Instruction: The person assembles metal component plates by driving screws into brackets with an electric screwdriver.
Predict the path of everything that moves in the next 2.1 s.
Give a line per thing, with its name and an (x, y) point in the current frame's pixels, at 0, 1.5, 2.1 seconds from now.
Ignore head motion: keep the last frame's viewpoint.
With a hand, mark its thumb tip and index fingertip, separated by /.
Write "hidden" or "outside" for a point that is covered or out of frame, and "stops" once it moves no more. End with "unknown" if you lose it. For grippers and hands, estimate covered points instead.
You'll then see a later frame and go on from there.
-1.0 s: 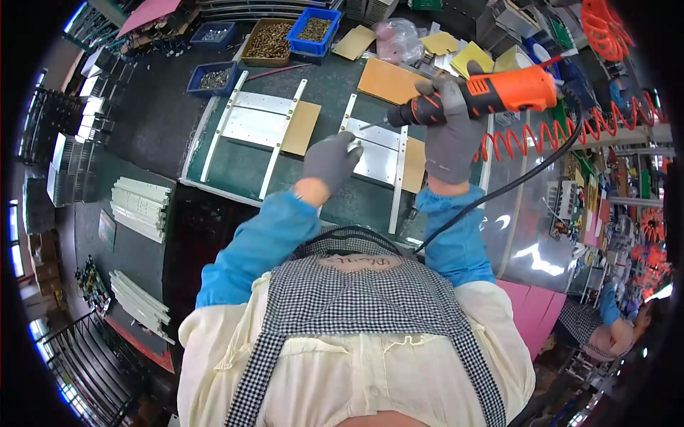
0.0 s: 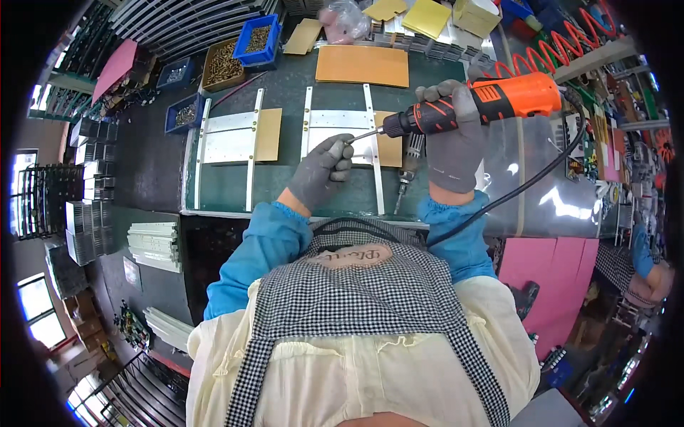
orange and black electric screwdriver: (476, 106) (460, 80) (433, 55)
small screw: (351, 140) (374, 106) hidden
left hand: (339, 141)/(350, 139) (383, 180)/(387, 181) (377, 176)/(384, 176)
right hand: (457, 91)/(452, 79) (418, 71)/(439, 61) (385, 66)/(403, 64)

